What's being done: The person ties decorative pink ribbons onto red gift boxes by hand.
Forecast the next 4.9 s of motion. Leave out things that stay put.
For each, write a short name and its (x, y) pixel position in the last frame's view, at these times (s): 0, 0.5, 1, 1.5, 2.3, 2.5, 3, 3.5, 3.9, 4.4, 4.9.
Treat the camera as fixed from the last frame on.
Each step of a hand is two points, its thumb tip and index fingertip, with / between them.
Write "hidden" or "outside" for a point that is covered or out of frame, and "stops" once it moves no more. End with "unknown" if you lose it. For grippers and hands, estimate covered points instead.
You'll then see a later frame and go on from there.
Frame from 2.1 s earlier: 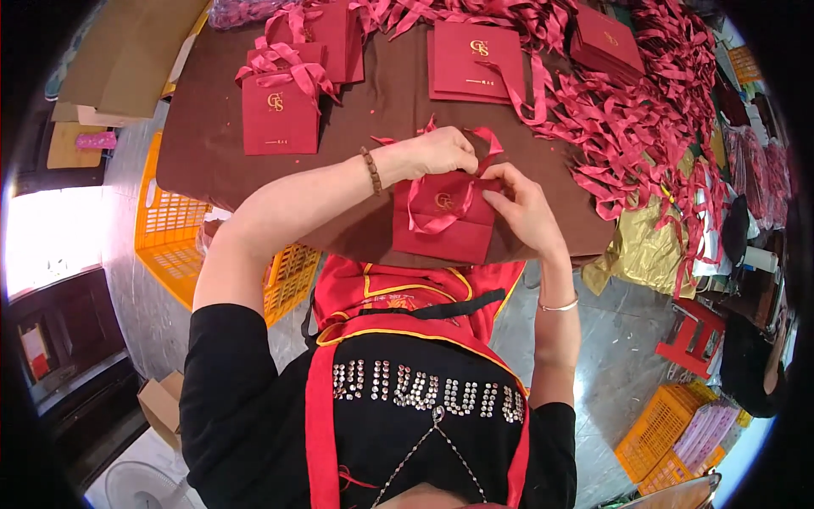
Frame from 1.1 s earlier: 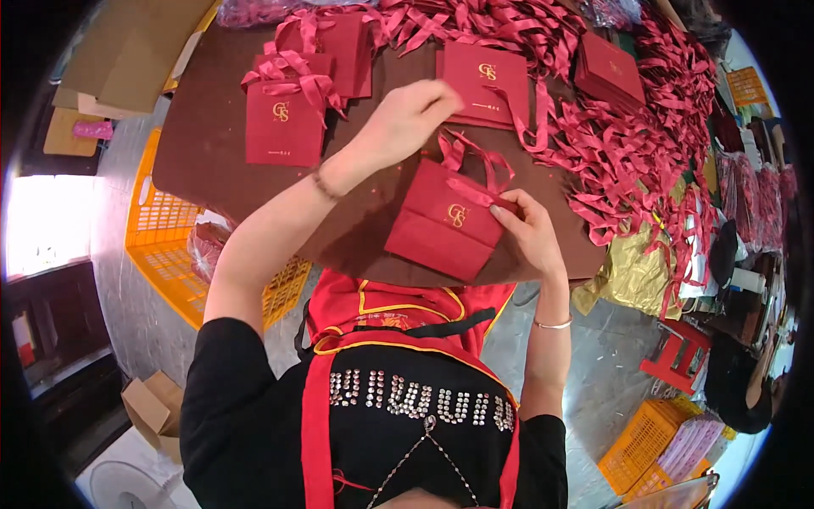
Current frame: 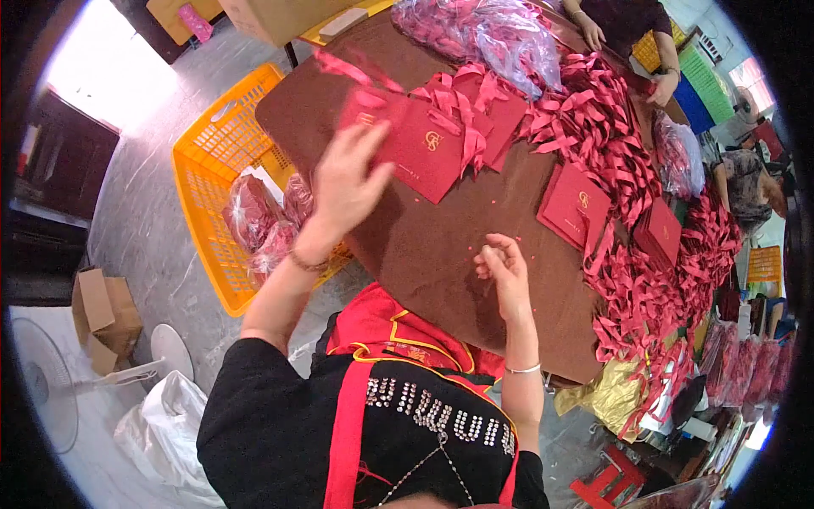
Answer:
red paper gift bag with gold logo: (370, 125) (411, 142) (429, 119) (427, 130) stops
red paper gift bag with gold logo: (576, 205) (576, 205) (576, 205) (568, 212) (551, 263) (548, 266) (548, 266) (536, 264) (528, 274) (521, 282) (518, 286)
pink satin ribbon: (593, 248) (593, 248) (593, 248) (596, 247) (602, 246) (602, 264) (550, 249) (467, 257) (465, 265) (470, 275) (465, 284)
left hand: (384, 168)/(384, 131) (443, 186)/(466, 163) (454, 154)/(459, 120) (551, 183)/(552, 167) (543, 218)/(547, 202) (545, 215)/(552, 200) (567, 193)/(572, 189) (517, 222)/(519, 215) (529, 237)/(531, 232) (532, 242)/(535, 237) (532, 247)/(535, 243)
right hand: (486, 249)/(486, 238) (480, 260)/(477, 252) (519, 277)/(516, 269) (565, 232)/(593, 219) (612, 248)/(608, 246) (606, 266)/(607, 262) (501, 309)/(508, 281) (556, 246)/(569, 233) (542, 249)/(558, 242) (539, 260)/(544, 251) (542, 262)/(539, 250)

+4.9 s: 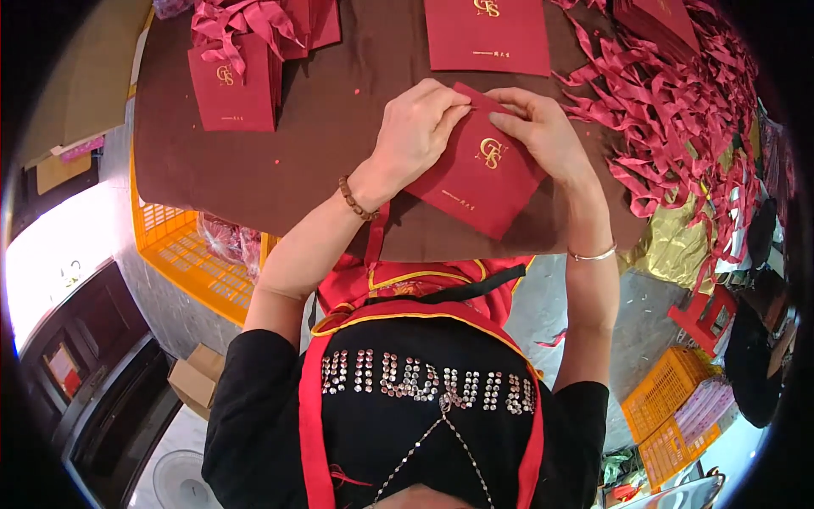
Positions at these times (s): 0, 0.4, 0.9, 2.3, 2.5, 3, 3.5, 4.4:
red paper gift bag with gold logo: (481, 162) (481, 164) (476, 174) (468, 172) (468, 169) (467, 166) (460, 179) (442, 183)
pink satin ribbon: (378, 229) (376, 239) (376, 238) (433, 171) (442, 149) (439, 152) (467, 101) (463, 113)
left hand: (463, 107)/(464, 98) (467, 114)/(466, 109) (465, 125)/(464, 120) (410, 35)/(415, 20) (423, 265)/(454, 260) (425, 247)/(430, 244) (477, 132)/(495, 111) (472, 161)/(472, 157)
right hand: (493, 116)/(485, 99) (491, 120)/(481, 102) (486, 130)/(477, 107) (491, 129)/(486, 106) (532, 139)/(539, 112) (495, 164)/(509, 123) (496, 170)/(505, 135) (496, 168)/(498, 162)

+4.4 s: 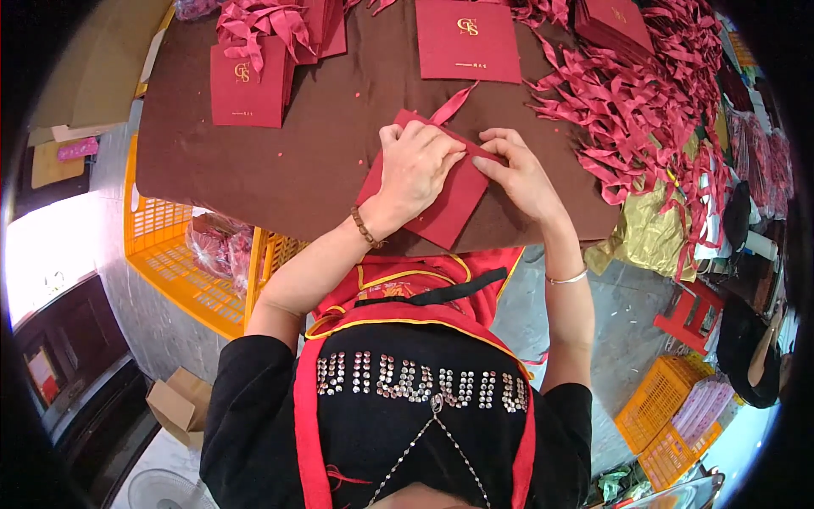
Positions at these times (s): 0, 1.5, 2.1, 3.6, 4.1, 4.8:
red paper gift bag with gold logo: (430, 179) (419, 183) (424, 178) (424, 197) (413, 224) (442, 171)
pink satin ribbon: (449, 108) (414, 195) (436, 191) (432, 199) (435, 175) (505, 141)
left hand: (457, 154)/(457, 150) (445, 149)/(427, 147) (467, 101)/(464, 112) (475, 104)/(475, 111) (465, 60)/(468, 81) (400, 62)/(420, 60)
right hand: (477, 162)/(479, 158) (465, 160)/(461, 143) (469, 161)/(467, 150) (467, 174)/(465, 166) (454, 194)/(450, 185) (501, 178)/(507, 154)

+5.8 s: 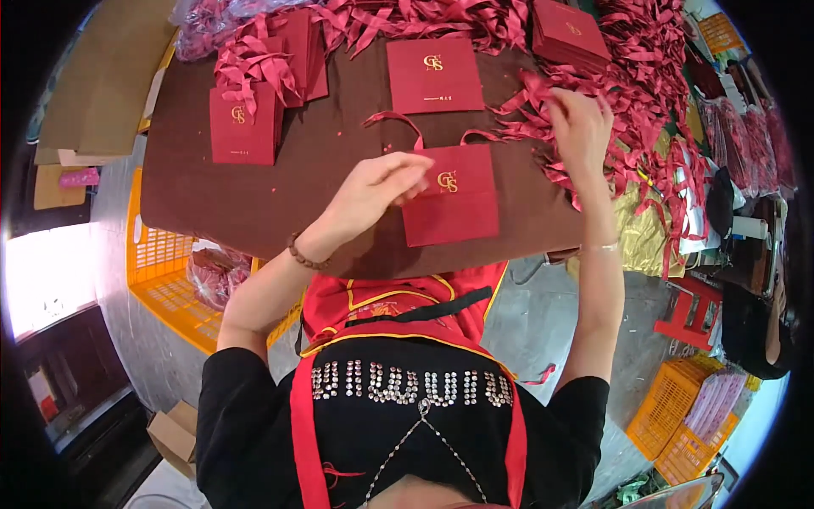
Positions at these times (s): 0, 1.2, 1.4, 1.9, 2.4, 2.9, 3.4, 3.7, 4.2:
red paper gift bag with gold logo: (449, 195) (447, 199) (452, 206) (441, 212) (441, 216) (437, 221) (440, 210) (437, 225) (435, 213)
pink satin ribbon: (401, 121) (401, 121) (419, 126) (440, 129) (440, 129) (436, 131) (441, 114) (436, 132) (437, 124)
pink satin ribbon: (549, 102) (372, 245) (378, 249) (386, 254) (392, 255) (382, 259) (394, 246) (393, 256) (386, 247)
left hand: (419, 177)/(430, 171) (395, 176)/(402, 172) (405, 184)/(410, 175) (406, 183)/(409, 183) (421, 176)/(418, 170) (415, 175)/(411, 172) (425, 167)/(419, 166) (422, 187)/(421, 176) (420, 164)/(415, 162)
right hand: (544, 108)/(547, 98) (442, 168)/(447, 147) (447, 169)/(452, 157) (452, 176)/(451, 171) (450, 182)/(442, 175) (448, 179)/(438, 176) (447, 175)/(439, 162) (441, 183)/(433, 170) (434, 172)/(433, 157)

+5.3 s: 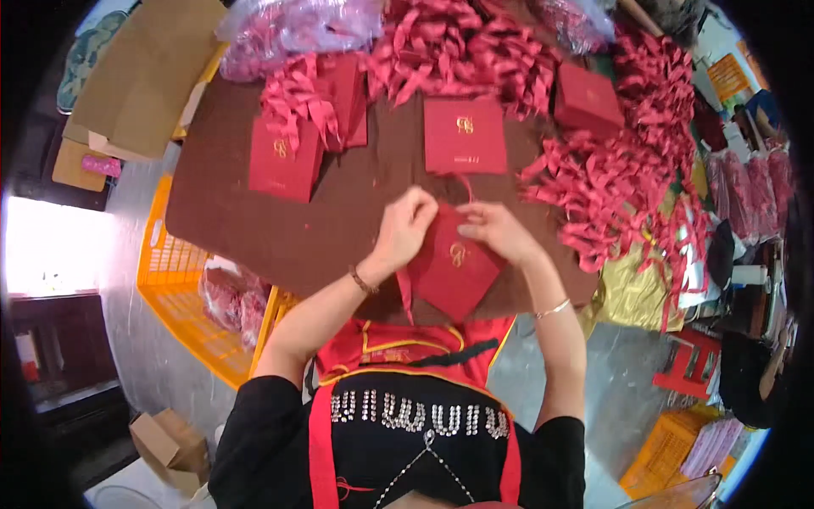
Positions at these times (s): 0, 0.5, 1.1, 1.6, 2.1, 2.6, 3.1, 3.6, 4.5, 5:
red paper gift bag with gold logo: (454, 262) (454, 263) (454, 272) (450, 273) (441, 253) (442, 250) (437, 247) (428, 245) stops
pink satin ribbon: (404, 288) (407, 295) (407, 304) (405, 295) (402, 259) (417, 263) (428, 252) (427, 238) (422, 242) (412, 215)
left hand: (434, 208)/(431, 209) (444, 221)/(440, 219) (445, 232)/(443, 223) (437, 233)/(436, 227) (427, 200)/(425, 200) (429, 216)/(428, 221) (422, 209)/(428, 211) (397, 165)/(395, 163) (455, 327)/(457, 322) (428, 239)/(431, 232)
right hand: (462, 231)/(457, 213) (459, 234)/(452, 220) (459, 234)/(455, 218) (451, 233)/(446, 219) (439, 224)/(440, 206) (444, 224)/(442, 211) (442, 222)/(440, 211) (438, 218)/(432, 201) (468, 227)/(472, 206) (453, 233)/(460, 208)

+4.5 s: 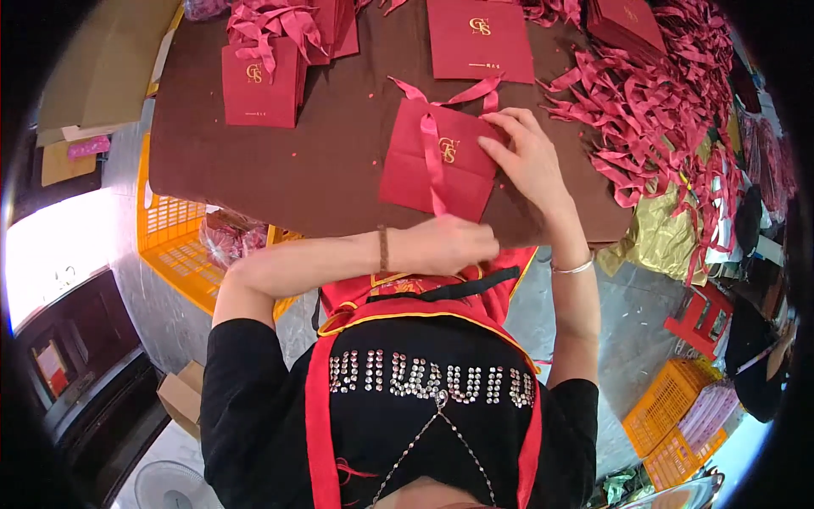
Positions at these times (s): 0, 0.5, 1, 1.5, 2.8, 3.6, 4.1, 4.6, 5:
red paper gift bag with gold logo: (441, 160) (438, 164) (439, 174) (434, 178) (450, 175) (444, 208) (446, 202) (443, 211) (441, 222)
pink satin ribbon: (473, 93) (464, 93) (466, 96) (471, 96) (494, 122) (484, 142) (478, 130) (472, 138) (466, 154)
pink satin ribbon: (432, 159) (418, 128) (419, 125) (423, 104) (473, 144) (439, 232) (446, 232) (453, 217) (448, 225)
left hand: (474, 259)/(476, 253) (439, 156)/(443, 147) (445, 154)/(441, 151) (461, 150)/(456, 150) (472, 155)/(470, 141) (462, 167)/(460, 173) (464, 158)/(459, 165) (448, 119)/(446, 128) (452, 118)/(449, 115)
right hand: (488, 141)/(492, 116) (469, 148)/(477, 118) (479, 150)/(483, 148) (484, 153)/(483, 152) (496, 167)/(497, 153) (484, 176)/(491, 170) (480, 185)/(486, 151) (488, 201)/(489, 168) (484, 214)/(480, 181)

